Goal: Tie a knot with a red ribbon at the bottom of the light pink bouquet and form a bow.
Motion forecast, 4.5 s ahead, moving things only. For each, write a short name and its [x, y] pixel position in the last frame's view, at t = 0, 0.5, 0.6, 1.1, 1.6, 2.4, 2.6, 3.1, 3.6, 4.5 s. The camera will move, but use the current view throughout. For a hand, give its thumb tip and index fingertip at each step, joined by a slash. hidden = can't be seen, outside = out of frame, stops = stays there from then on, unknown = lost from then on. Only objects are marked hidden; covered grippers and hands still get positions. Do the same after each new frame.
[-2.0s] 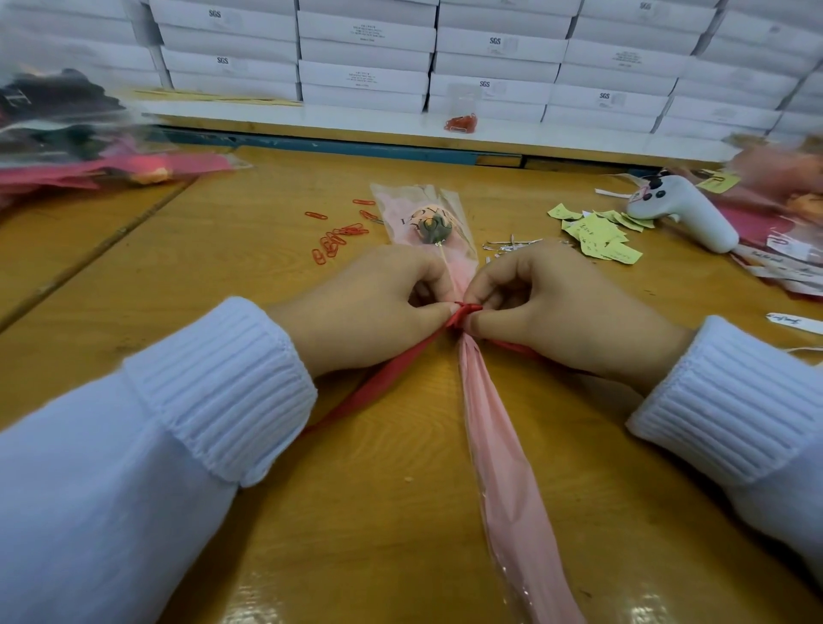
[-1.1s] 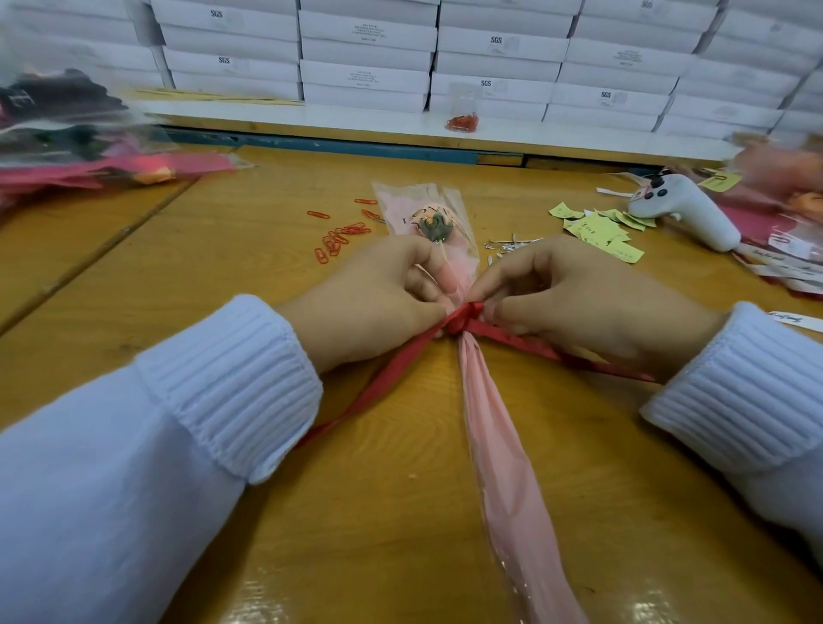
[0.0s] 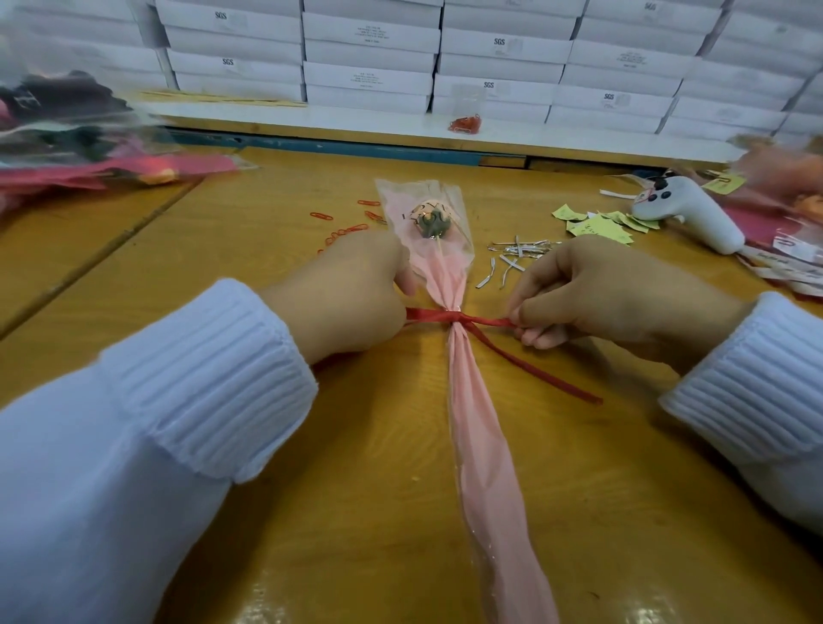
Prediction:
light pink wrapped rose bouquet: [459, 342] [475, 342] [478, 342] [482, 349] [482, 342] [458, 337] [463, 338] [466, 337] [468, 343] [465, 347]
red ribbon: [454, 318] [462, 312] [465, 310] [473, 318] [470, 310] [453, 303] [460, 304] [457, 305] [463, 312] [465, 309]
left hand: [388, 292]/[418, 288] [443, 307]/[462, 308] [455, 307]/[464, 313] [452, 312]/[478, 318] [452, 300]/[475, 307] [438, 274]/[435, 259] [455, 295]/[419, 258] [440, 283]/[443, 302] [460, 290]/[450, 327] [452, 291]/[449, 309]
right hand: [511, 321]/[502, 325] [480, 330]/[471, 309] [480, 330]/[471, 315] [484, 307]/[478, 297] [481, 293]/[480, 274] [465, 295]/[463, 288] [467, 293]/[464, 283] [469, 290]/[470, 275] [463, 294]/[464, 277] [469, 302]/[459, 281]

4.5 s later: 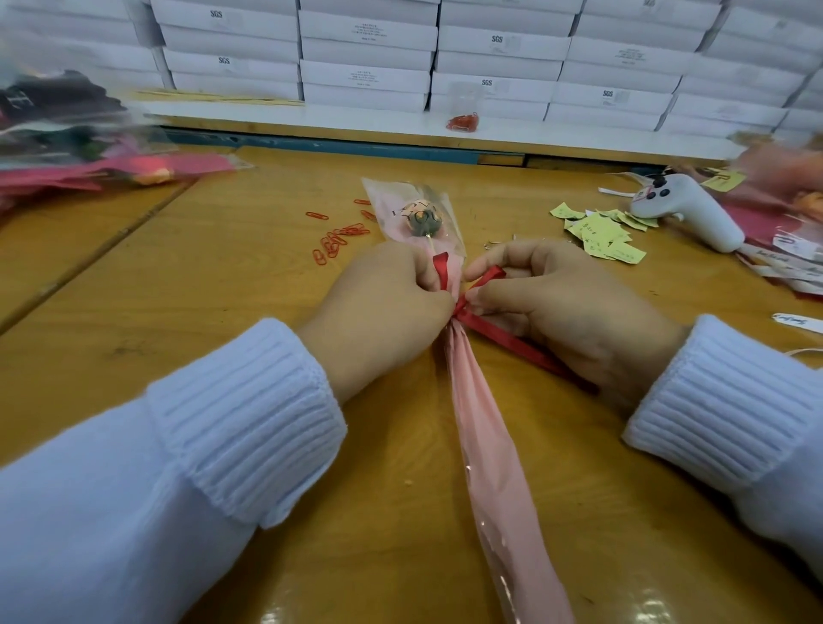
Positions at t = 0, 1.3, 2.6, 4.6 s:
light pink wrapped rose bouquet: [460, 347] [460, 349] [478, 330] [524, 385]
red ribbon: [460, 309] [457, 313] [461, 290] [625, 538]
left hand: [448, 290]/[444, 309] [452, 286]/[419, 309] [474, 297]/[457, 280] [410, 254]/[382, 230]
right hand: [464, 302]/[454, 281] [460, 309]/[460, 285] [467, 299]/[466, 262] [496, 289]/[513, 306]

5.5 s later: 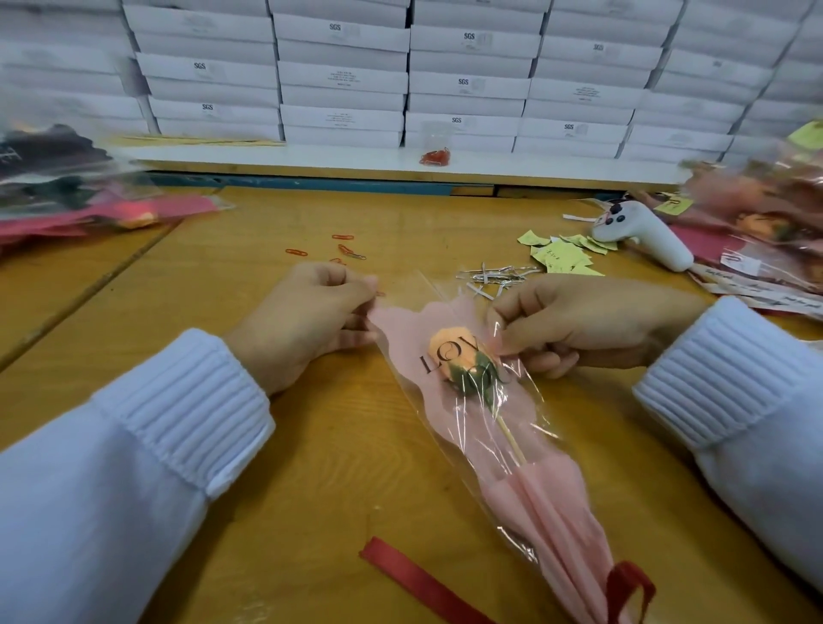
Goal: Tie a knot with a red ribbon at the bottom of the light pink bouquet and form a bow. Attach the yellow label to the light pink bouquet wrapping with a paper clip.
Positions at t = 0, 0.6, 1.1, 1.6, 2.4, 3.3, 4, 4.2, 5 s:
light pink wrapped rose bouquet: [517, 457] [533, 458] [532, 457] [532, 458] [528, 461] [517, 438] [533, 440] stops
red ribbon: [624, 605] [664, 614] [666, 612] [673, 613] [672, 619] [647, 616] [677, 609] [670, 612] [680, 616]
yellow paper label: hidden hidden [554, 276] [504, 255] [432, 306] [381, 287] [397, 282] [391, 275] [400, 284]
left hand: [382, 277]/[383, 298] [401, 293]/[391, 310] [400, 295]/[390, 312] [399, 287]/[388, 307] [418, 270]/[412, 291] [378, 279]/[380, 284] [392, 277]/[397, 277] [384, 265]/[389, 249] [388, 261]/[389, 257]
right hand: [490, 355]/[511, 359] [587, 254]/[589, 232] [582, 273]/[576, 269] [526, 249]/[489, 261] [429, 276]/[421, 276] [395, 270]/[392, 263] [399, 273]/[388, 267] [400, 269]/[391, 254] [402, 267]/[399, 264]

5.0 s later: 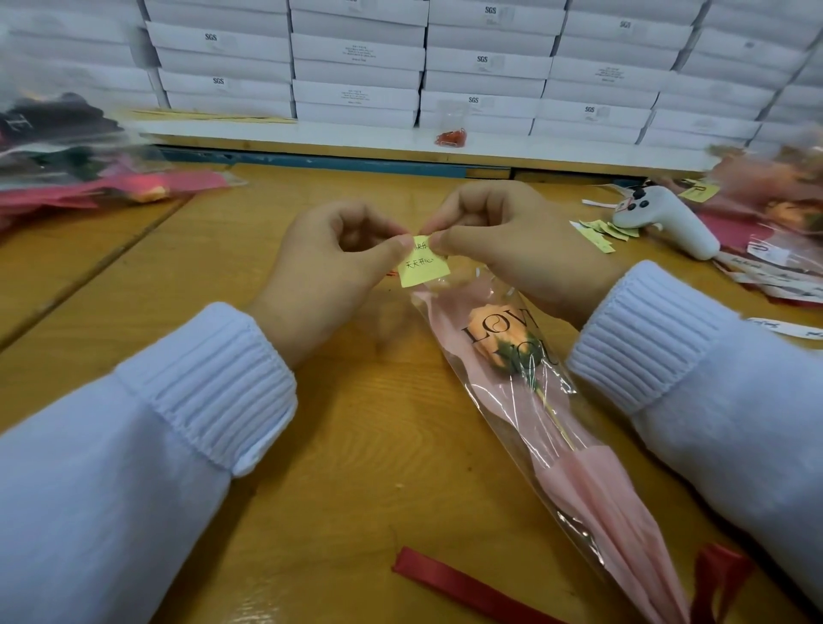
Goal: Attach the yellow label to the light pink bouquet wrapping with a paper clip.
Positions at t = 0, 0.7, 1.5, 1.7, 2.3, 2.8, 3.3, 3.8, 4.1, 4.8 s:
light pink wrapped rose bouquet: [556, 430] [571, 423] [564, 424] [563, 424] [559, 425] [557, 427] [552, 427] [545, 430] stops
red ribbon: [710, 605] [710, 601] [709, 601] [708, 600] [705, 602] [704, 605] [699, 605] [690, 609] [686, 607] [682, 606]
yellow paper label: [422, 261] [448, 266] [439, 270] [437, 270] [430, 269] [429, 271] [425, 274] [417, 275] [413, 280] [415, 285]
red paper clip: hidden hidden [388, 234] [400, 234] [403, 239] [391, 226] [376, 229] [397, 237] [403, 241] [412, 249]
left hand: [410, 237]/[411, 233] [379, 252]/[393, 237] [385, 227]/[388, 224] [387, 225]/[396, 220] [392, 229]/[398, 225] [385, 223]/[390, 215] [372, 216]/[382, 204] [391, 209]/[395, 216] [401, 213]/[400, 216] [411, 223]/[409, 230]
right hand: [424, 244]/[421, 240] [451, 251]/[450, 252] [444, 256]/[443, 256] [443, 255]/[443, 255] [437, 253]/[437, 251] [435, 255]/[434, 254] [430, 257]/[431, 257] [420, 254]/[420, 236] [415, 258]/[418, 236] [417, 265]/[414, 241]

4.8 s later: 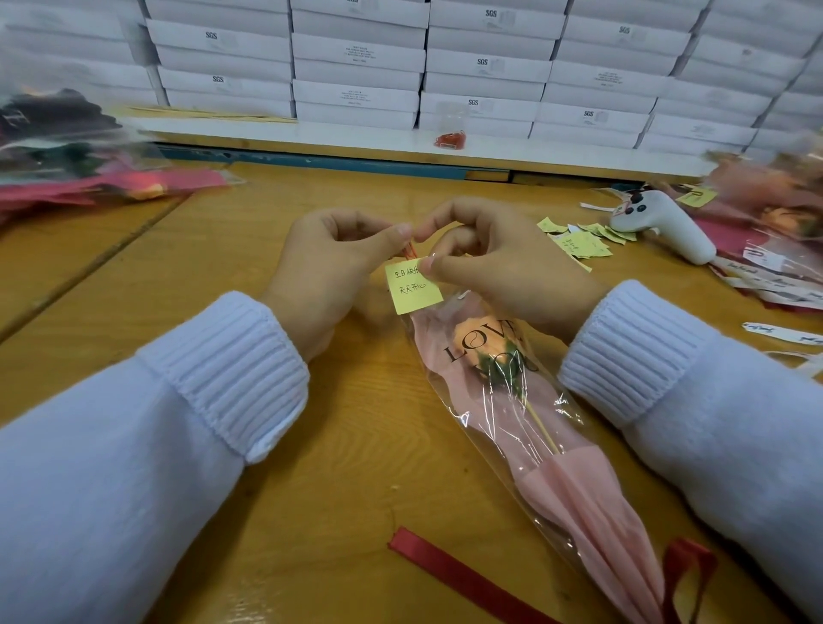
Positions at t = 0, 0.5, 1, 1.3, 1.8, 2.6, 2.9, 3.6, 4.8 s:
yellow paper label: [413, 286] [427, 276] [425, 280] [419, 286] [396, 271] [410, 272] [401, 271] [415, 282] [426, 278]
red paper clip: [410, 250] [423, 259] [420, 261] [416, 266] [404, 251] [414, 251] [388, 236] [410, 249] [415, 250]
left hand: [410, 224]/[408, 231] [416, 239]/[427, 242] [417, 240]/[427, 243] [403, 229]/[411, 242] [406, 226]/[409, 250] [411, 232]/[420, 250] [378, 206]/[391, 228] [407, 223]/[415, 251] [418, 261]/[424, 235]
right hand: [416, 266]/[413, 242] [426, 248]/[425, 236] [424, 251]/[423, 243] [416, 259]/[417, 249] [416, 261]/[414, 247] [413, 261]/[414, 247] [410, 270]/[412, 248] [421, 267]/[413, 248] [429, 255]/[417, 240]

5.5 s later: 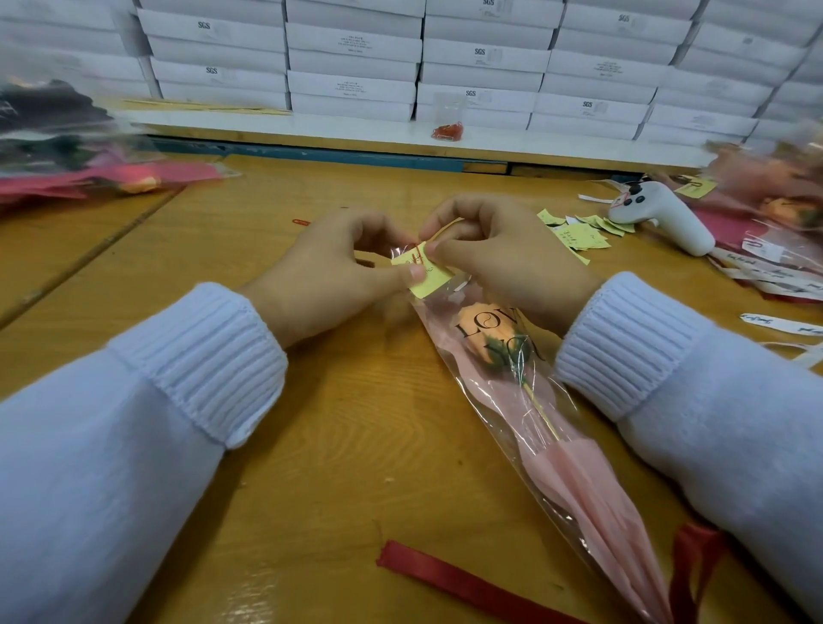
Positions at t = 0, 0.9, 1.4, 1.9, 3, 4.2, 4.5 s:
light pink wrapped rose bouquet: [539, 425] [542, 426] [545, 429] [545, 429] [546, 428] [536, 416] [504, 399]
red ribbon: [684, 605] [692, 606] [698, 608] [702, 605] [704, 604] [687, 600] [633, 573]
yellow paper label: [422, 270] [418, 274] [418, 269] [413, 269] [410, 261] [405, 249] [380, 231]
red paper clip: [417, 255] [414, 257] [415, 253] [413, 252] [424, 251] [413, 235] [385, 222]
left hand: [429, 270]/[425, 250] [416, 243]/[416, 268] [414, 239]/[417, 254] [411, 237]/[423, 255] [407, 229]/[416, 241] [405, 226]/[402, 244] [372, 211]/[375, 224]
right hand: [428, 250]/[419, 240] [417, 241]/[417, 256] [422, 237]/[417, 255] [418, 236]/[410, 247] [429, 242]/[420, 243] [430, 212]/[415, 190] [429, 249]/[436, 236]

